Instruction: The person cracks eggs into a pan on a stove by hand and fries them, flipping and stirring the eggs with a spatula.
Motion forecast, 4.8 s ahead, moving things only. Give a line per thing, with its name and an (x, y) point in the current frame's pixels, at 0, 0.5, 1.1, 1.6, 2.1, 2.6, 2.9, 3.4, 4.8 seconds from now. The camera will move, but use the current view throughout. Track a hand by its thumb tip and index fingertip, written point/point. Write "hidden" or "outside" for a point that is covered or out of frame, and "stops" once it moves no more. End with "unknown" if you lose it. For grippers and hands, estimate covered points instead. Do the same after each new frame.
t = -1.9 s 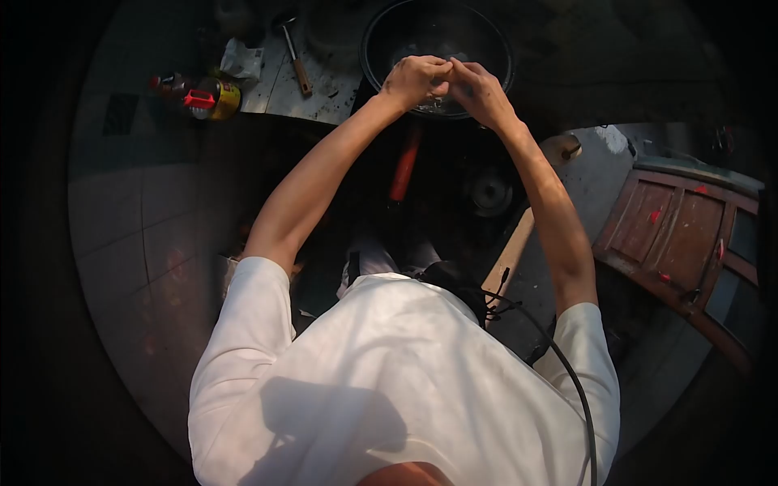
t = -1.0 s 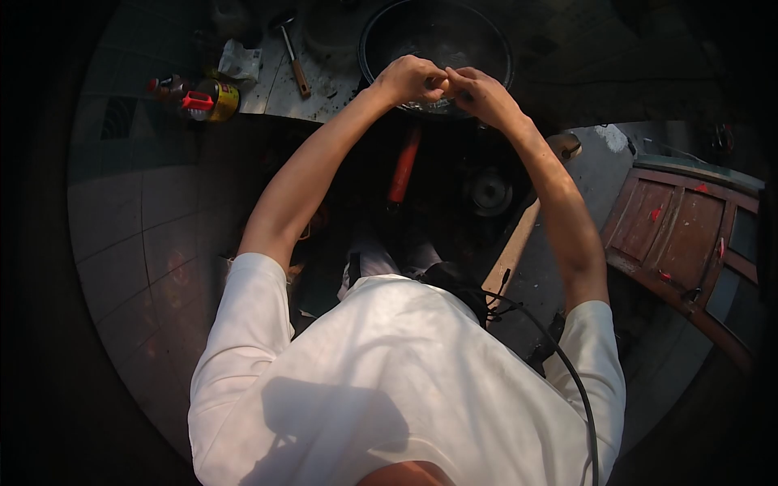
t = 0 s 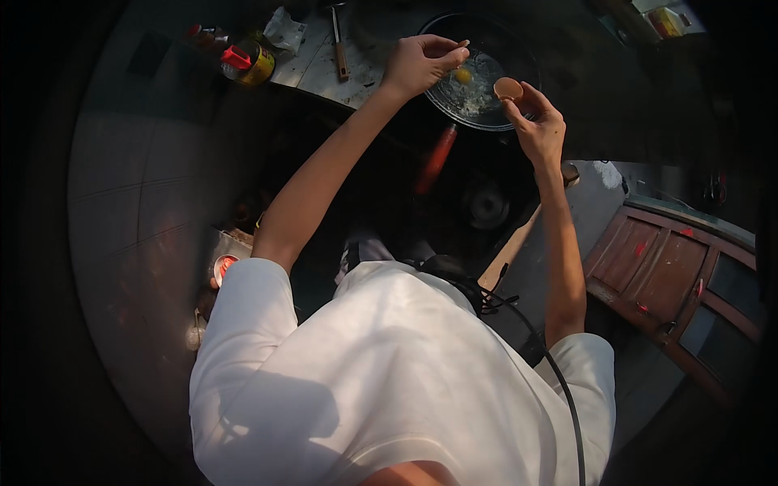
brown egg (shell): (508, 90) (347, 89) (313, 70) (324, 62) (304, 67) stops
brown egg (shell): hidden (206, 293) (206, 293) (206, 293) (198, 291) (189, 289) (212, 191) (462, 205) (516, 101)
left hand: (467, 54)/(460, 51) (332, 82)/(333, 85) (260, 154)/(263, 160) (233, 307)/(225, 309) (224, 298)/(226, 297) (205, 295)/(198, 289) (235, 199)/(228, 187) (426, 213)/(421, 179) (493, 95)/(512, 78)
right hand: (506, 102)/(522, 87) (336, 102)/(351, 90) (304, 74)/(310, 70) (321, 54)/(336, 52) (251, 141)/(259, 131) (251, 173)/(254, 167) (243, 199)/(251, 190) (459, 202)/(459, 192) (520, 99)/(519, 94)

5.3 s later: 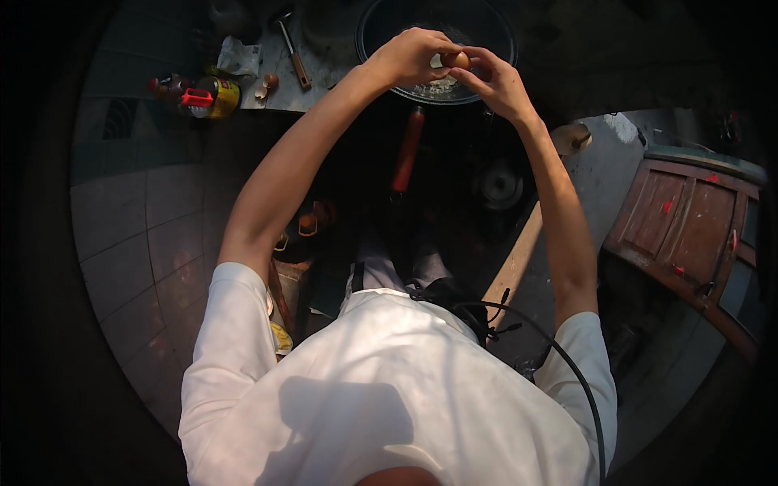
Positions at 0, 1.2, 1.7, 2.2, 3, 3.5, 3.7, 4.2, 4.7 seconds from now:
brown egg (shell): (455, 60) (393, 109) (291, 129) (274, 79) (279, 97) stops
brown egg (shell): (237, 307) (237, 307) (237, 307) (237, 307) (219, 302) (311, 229) (418, 183) (495, 85) (518, 78)
left hand: (448, 69)/(464, 50) (369, 89)/(363, 81) (271, 157)/(261, 155) (255, 318)/(255, 320) (220, 295)/(218, 300) (316, 245)/(296, 229) (372, 215)/(353, 183) (406, 163)/(406, 161) (400, 166)/(394, 158)
right hand: (459, 71)/(459, 51) (390, 121)/(404, 100) (287, 139)/(298, 118) (280, 91)/(299, 80) (250, 237)/(252, 231) (298, 240)/(314, 212) (403, 188)/(427, 161) (496, 94)/(505, 78) (522, 80)/(523, 67)

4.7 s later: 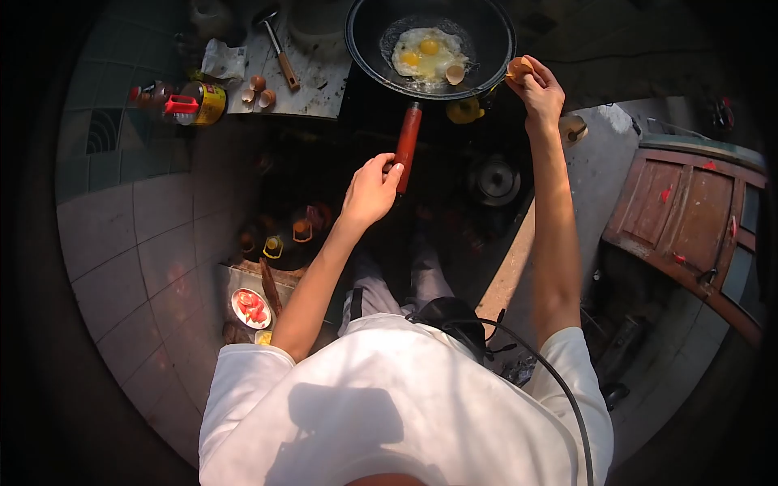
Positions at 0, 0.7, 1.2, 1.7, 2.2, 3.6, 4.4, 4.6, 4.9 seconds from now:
brown egg (shell): (519, 69) (511, 117) hidden hidden hidden (490, 148) (500, 150) stops
left hand: (399, 166)/(392, 157) (397, 164)/(386, 151) (399, 187)/(379, 168) (397, 190)/(382, 177) (424, 161)/(442, 155) (419, 134)/(437, 129) (450, 131)/(445, 149) (491, 145)/(491, 159) (451, 138)/(463, 155)
right hand: (524, 71)/(524, 58) (523, 114)/(516, 102) (491, 142)/(488, 135) (481, 138)/(495, 137) (501, 125)/(491, 121) (504, 131)/(490, 127) (509, 140)/(495, 129) stops

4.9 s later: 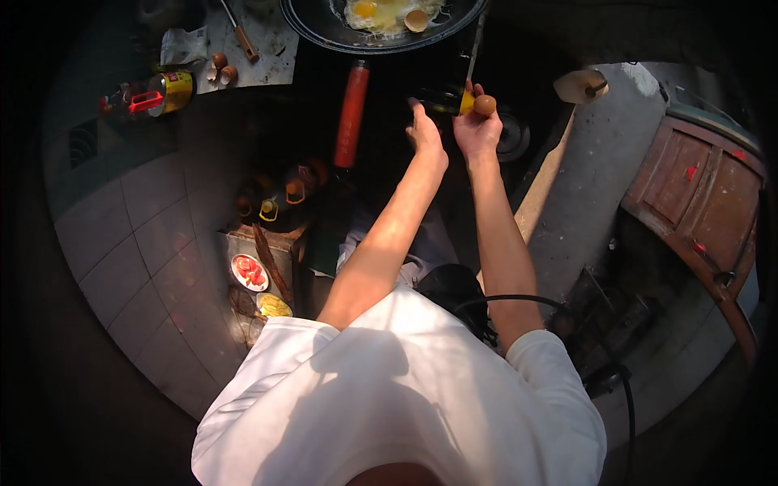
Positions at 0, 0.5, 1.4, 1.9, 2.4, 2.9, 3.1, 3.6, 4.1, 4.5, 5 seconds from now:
brown egg (shell): (484, 106) (487, 108) (501, 127) (290, 89) (250, 28) (256, 34) (265, 42) (258, 44) (249, 53) stops
metal spatula with wooden handle: (236, 26) (236, 26) (236, 26) (236, 26) (236, 26) (238, 23) (249, 19) (225, 13) (261, 18) (455, 31) (467, 10)
left hand: (420, 95)/(439, 113) (414, 92)/(433, 104) (464, 148)/(451, 150) (296, 201)/(311, 200) (233, 175)/(245, 172) (232, 46)/(225, 47) (250, 38)/(236, 39) (210, 29)/(211, 32) (248, 138)/(229, 97) (314, 86)/(312, 73) (347, 141)/(343, 126)
right hand: (492, 99)/(478, 87) (488, 100)/(478, 87) (506, 134)/(495, 119) (274, 74)/(252, 75) (245, 15)/(255, 26) (245, 30)/(259, 38) (255, 39)/(268, 40) (247, 50)/(260, 42) (236, 78)/(253, 79) (439, 53)/(444, 72) (482, 23)/(476, 3)

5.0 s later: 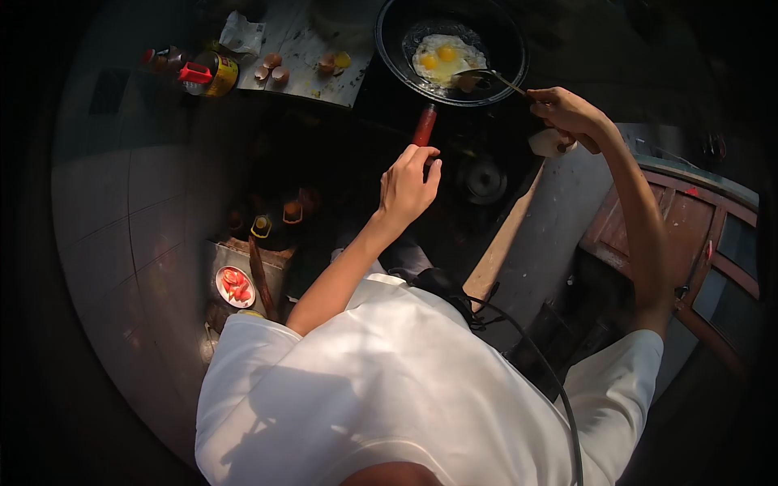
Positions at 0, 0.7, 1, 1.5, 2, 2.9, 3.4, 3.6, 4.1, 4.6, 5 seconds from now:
metal spatula with wooden handle: (517, 89) (513, 90) (521, 89) (507, 85) (495, 102) (459, 87) (496, 98) (483, 86) (506, 42) (517, 80) (522, 100)
fried eggs: (447, 60) (447, 60) (447, 60) (447, 60) (447, 60) (447, 60) (447, 60) (445, 56) (450, 38) (453, 72) (453, 72)
brown eggshell half: (467, 84) (462, 92) (456, 98) (452, 91) (429, 87) hidden hidden hidden hidden hidden hidden
left hand: (439, 164)/(434, 153) (433, 164)/(428, 156) (427, 151)/(421, 143) (449, 96)/(443, 77) (379, 96)/(369, 88) (415, 179)/(393, 164) (421, 176)/(404, 164) (421, 176)/(404, 163) (418, 176)/(404, 164) (429, 186)/(426, 186) (426, 153)/(421, 154)
right hand: (535, 106)/(529, 89) (540, 99)/(524, 88) (550, 98)/(536, 98) (543, 85)/(527, 91) (528, 110)/(501, 113) (477, 112)/(468, 91) (520, 119)/(513, 107) (501, 108)/(497, 99) (512, 58)/(509, 48) (531, 86)/(525, 91) (544, 99)/(530, 104)

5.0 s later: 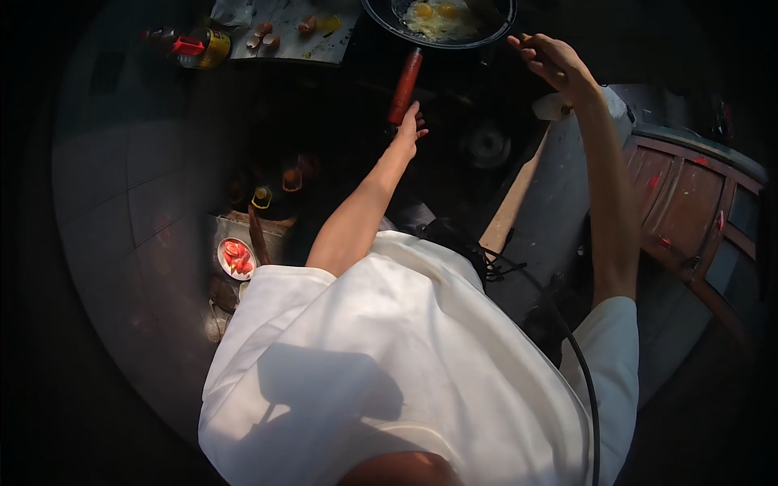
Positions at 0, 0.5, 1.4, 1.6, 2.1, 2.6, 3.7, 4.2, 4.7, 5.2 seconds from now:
metal spatula with wooden handle: (511, 36) (524, 44) (497, 34) (517, 27) (493, 41) (460, 22) (503, 39) (486, 30) (508, 38) (480, 38)
fried eggs: (440, 18) (440, 18) (436, 18) (436, 18) (418, 16) outside (415, 7) (405, 9) (407, 6) (410, 2)
left hand: (419, 102)/(416, 106) (432, 77)/(416, 87) (427, 85)/(417, 87) (431, 101)/(420, 100) (419, 146)/(413, 144) (409, 165)/(406, 163) (399, 173)/(400, 174) (392, 178)/(393, 179) (391, 177)/(392, 178) (384, 179)/(386, 180)
right hand: (533, 33)/(519, 39) (539, 50)/(521, 54) (516, 47)/(509, 43) (540, 47)/(530, 33) (520, 49)/(513, 45) (477, 43)/(474, 37) (526, 59)/(522, 51) (512, 44)/(504, 38) (540, 84)/(537, 58) (531, 77)/(504, 51)

